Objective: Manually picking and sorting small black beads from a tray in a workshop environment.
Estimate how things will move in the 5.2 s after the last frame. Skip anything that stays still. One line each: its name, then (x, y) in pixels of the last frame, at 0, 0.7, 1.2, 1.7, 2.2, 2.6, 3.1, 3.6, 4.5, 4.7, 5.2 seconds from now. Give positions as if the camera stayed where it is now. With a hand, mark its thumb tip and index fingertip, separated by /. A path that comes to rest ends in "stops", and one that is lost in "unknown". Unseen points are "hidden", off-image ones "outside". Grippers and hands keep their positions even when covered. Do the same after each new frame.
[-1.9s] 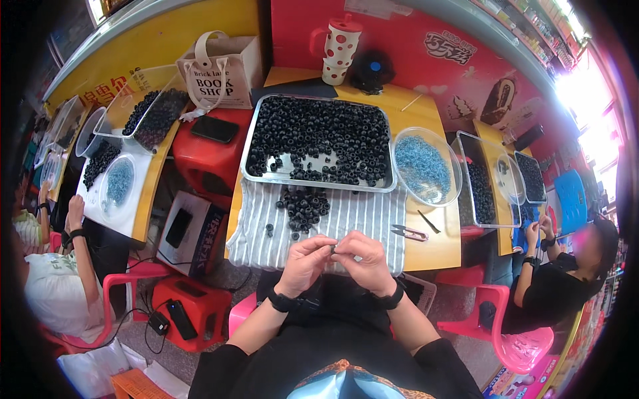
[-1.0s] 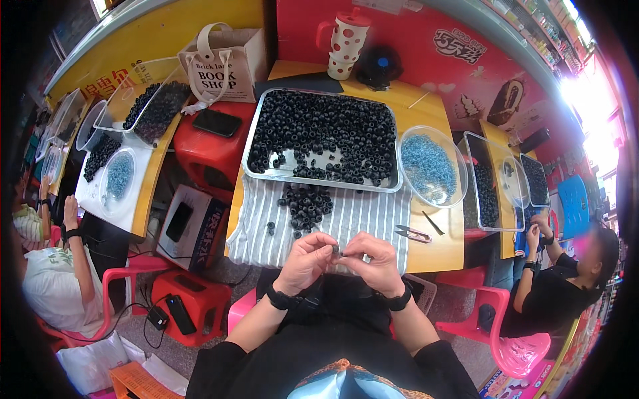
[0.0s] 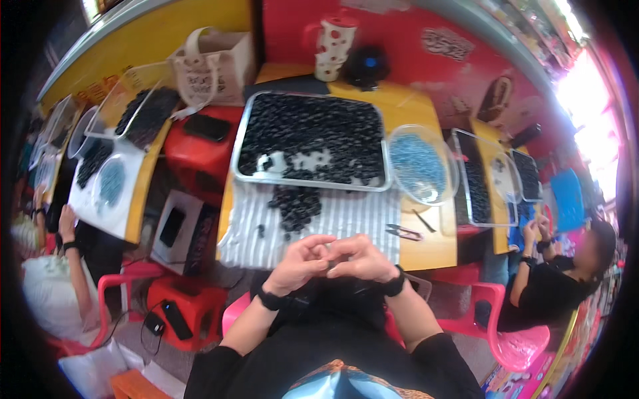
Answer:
small black ring bead: hidden hidden hidden hidden hidden (338, 246) (328, 247) stops
left hand: (324, 264)/(332, 239) (320, 253)/(328, 233) (326, 259)/(334, 258) (327, 257)/(334, 257) (324, 256)/(330, 255) (330, 251)/(336, 244) (321, 245)/(331, 239) (319, 247)/(326, 242) stops
right hand: (329, 273)/(325, 264) (378, 239)/(382, 230) (359, 222)/(351, 206) (353, 226)/(342, 214) (367, 238)/(368, 232) (343, 251)/(344, 245) (354, 214)/(352, 212) (360, 211)/(361, 213) (419, 185)/(417, 179) (412, 188)/(412, 182) (412, 186)/(411, 176)

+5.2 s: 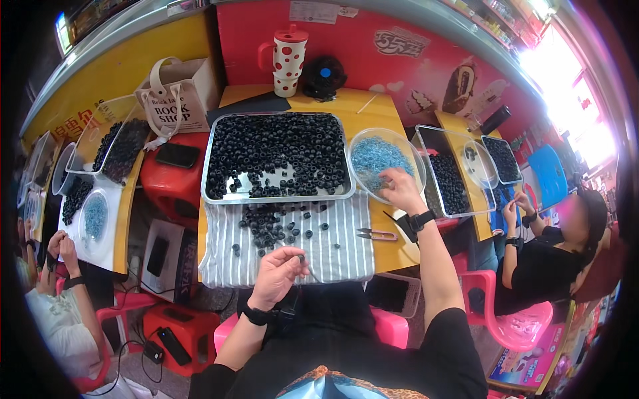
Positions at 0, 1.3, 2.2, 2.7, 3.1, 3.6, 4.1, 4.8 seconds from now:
left hand: (294, 258)/(301, 252) (295, 257)/(301, 252) (298, 258)/(306, 251) (305, 258)/(312, 252) (304, 259)/(310, 252) (304, 260)/(310, 252) (305, 260)/(313, 253) (306, 261)/(315, 255)
right hand: (384, 190)/(383, 180) (384, 183)/(383, 178) (374, 221)/(372, 216) (391, 218)/(388, 215) (404, 227)/(402, 221) (394, 225)/(394, 223) (317, 262)/(318, 260) (318, 270)/(311, 258)

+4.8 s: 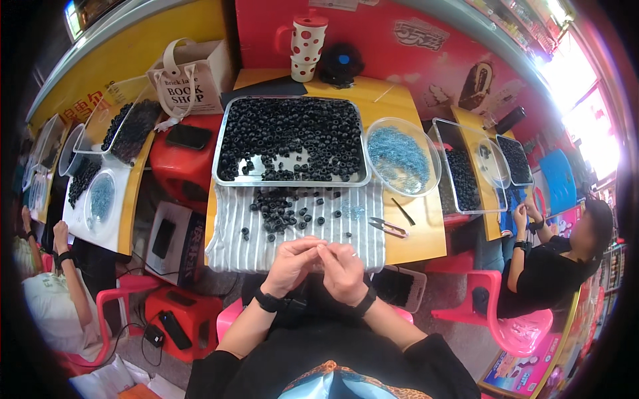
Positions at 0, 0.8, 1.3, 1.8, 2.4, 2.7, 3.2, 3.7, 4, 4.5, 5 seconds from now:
right hand: (328, 258)/(323, 245) (347, 241)/(348, 236) (330, 256)/(332, 251) (326, 261)/(334, 255) (326, 261)/(332, 256) (323, 266)/(318, 253) (346, 252)/(343, 242) (400, 208)/(401, 198) (343, 220)/(342, 213) (326, 250)/(325, 244) (358, 203)/(359, 201)

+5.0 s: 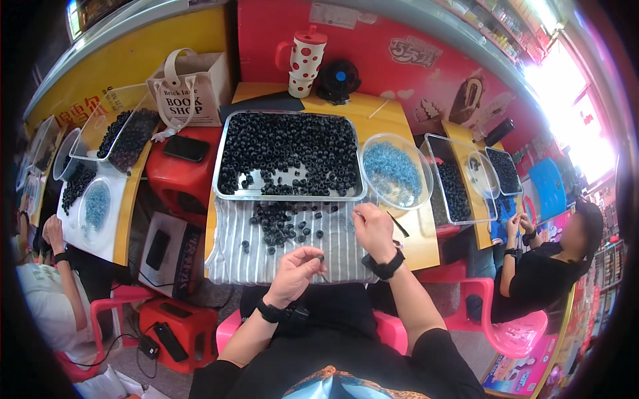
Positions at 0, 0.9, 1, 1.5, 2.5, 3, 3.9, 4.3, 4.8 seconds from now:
small black ring bead: (321, 258) (321, 258) (321, 261) (305, 263) (272, 266) (309, 288) (322, 301) hidden hidden
left hand: (316, 261)/(321, 254) (315, 260)/(320, 253) (315, 262)/(322, 254) (309, 261)/(315, 255) (265, 269)/(272, 260) (299, 287)/(307, 279) (317, 301)/(327, 291) (323, 310)/(334, 278) (332, 286)/(340, 263)
right hand: (353, 217)/(355, 214) (327, 262)/(329, 260) (327, 263)/(328, 259) (324, 270)/(316, 258) (290, 247)/(291, 243) (320, 292)/(321, 289) (321, 309)/(328, 304) (325, 321)/(321, 307) (384, 261)/(386, 251)

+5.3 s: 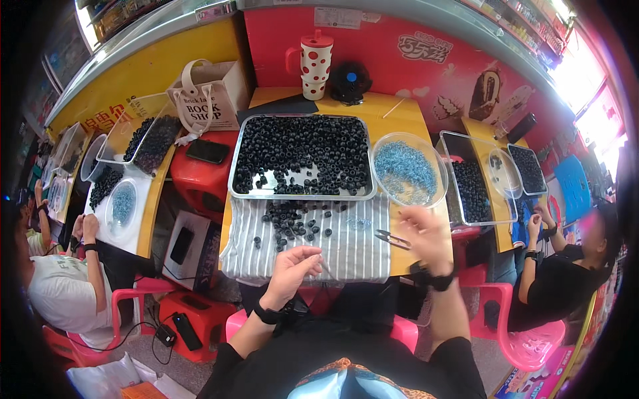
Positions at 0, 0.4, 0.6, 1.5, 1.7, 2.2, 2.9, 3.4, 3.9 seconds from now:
small black ring bead: hidden (335, 236) (327, 251) (334, 259) hidden hidden hidden (352, 251) (352, 250)
left hand: (315, 257)/(321, 252) (313, 258)/(317, 251) (321, 258)/(325, 248) (330, 256)/(329, 251) (318, 246)/(318, 241) (331, 253)/(333, 247) (346, 241)/(350, 235) (344, 234)/(345, 241) (344, 235)/(350, 232)
right hand: (404, 224)/(406, 211) (332, 241)/(334, 233) (333, 253)/(329, 247) (340, 258)/(341, 257) (342, 252)/(341, 250) (370, 225)/(369, 221) (352, 244)/(350, 241) (357, 240)/(357, 240) (353, 240)/(352, 239)

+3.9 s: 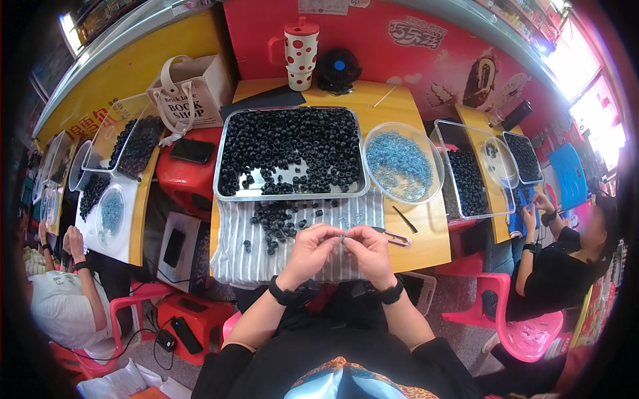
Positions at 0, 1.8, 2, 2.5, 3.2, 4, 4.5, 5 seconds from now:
small black ring bead: (345, 249) (346, 250) (346, 249) (347, 252) (347, 250) hidden hidden (309, 260)
left hand: (336, 235)/(342, 231) (338, 234)/(341, 243) (339, 236)/(344, 234) (343, 243)/(346, 242) (333, 237)/(333, 229) (337, 260)/(339, 253) (324, 268)/(327, 263) (310, 263)/(310, 256)
right hand: (345, 239)/(345, 238) (351, 243)/(353, 242) (352, 242)/(353, 241) (351, 243)/(351, 242) (363, 248)/(362, 246) (342, 261)/(342, 259) (330, 264)/(332, 264) (319, 244)/(325, 241)

